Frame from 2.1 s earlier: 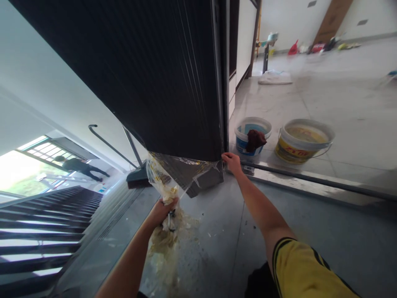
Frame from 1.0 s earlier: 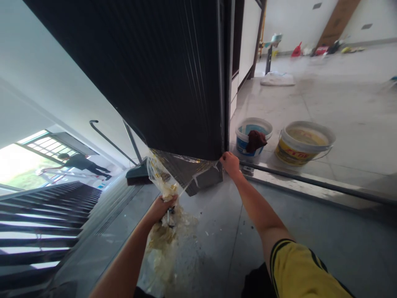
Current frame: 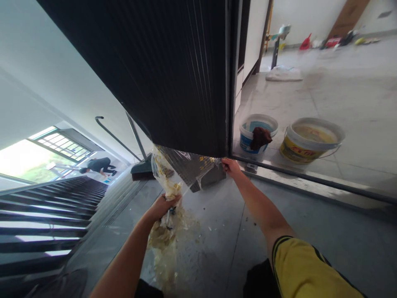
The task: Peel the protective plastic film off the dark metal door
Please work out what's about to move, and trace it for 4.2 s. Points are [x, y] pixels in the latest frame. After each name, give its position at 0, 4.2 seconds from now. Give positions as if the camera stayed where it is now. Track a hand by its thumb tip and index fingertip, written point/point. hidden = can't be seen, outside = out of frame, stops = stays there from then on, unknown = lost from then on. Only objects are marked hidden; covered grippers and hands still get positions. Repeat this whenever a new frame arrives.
crumpled clear plastic film: [171, 204] [169, 224]
dark ribbed metal door: [161, 66] outside
left hand: [181, 197]/[180, 198] [167, 235]/[162, 238]
right hand: [221, 160]/[223, 163] [139, 128]/[147, 129]

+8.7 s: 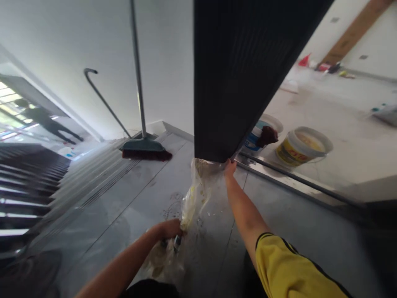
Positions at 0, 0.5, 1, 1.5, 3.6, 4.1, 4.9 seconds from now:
crumpled clear plastic film: [183, 223] [194, 187] [210, 177] [200, 189] [202, 201] [206, 211] [215, 215]
dark ribbed metal door: [242, 66] [240, 66] [269, 61] hidden [237, 76] stops
left hand: [184, 236]/[179, 239] [208, 181]/[197, 171] [219, 179]/[217, 174] unknown
right hand: [227, 158]/[225, 159] [231, 162]/[229, 162] [234, 152]/[233, 155] [237, 155]/[235, 157] [235, 159]/[236, 162] [237, 169]/[236, 171] [235, 157]/[233, 158]

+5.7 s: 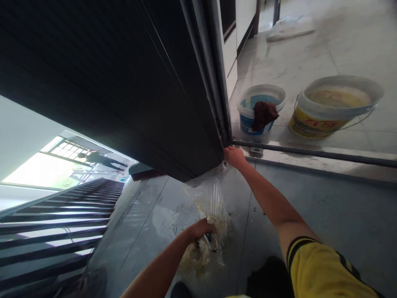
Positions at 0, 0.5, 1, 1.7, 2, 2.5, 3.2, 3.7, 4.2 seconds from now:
right hand: [226, 153]/[225, 155] [224, 151]/[225, 151] [223, 153]/[223, 151] [225, 155]/[224, 155] [226, 154]/[224, 155] [232, 157]/[230, 158] [230, 160]/[230, 155] [230, 162]/[230, 164] [228, 160]/[227, 158]

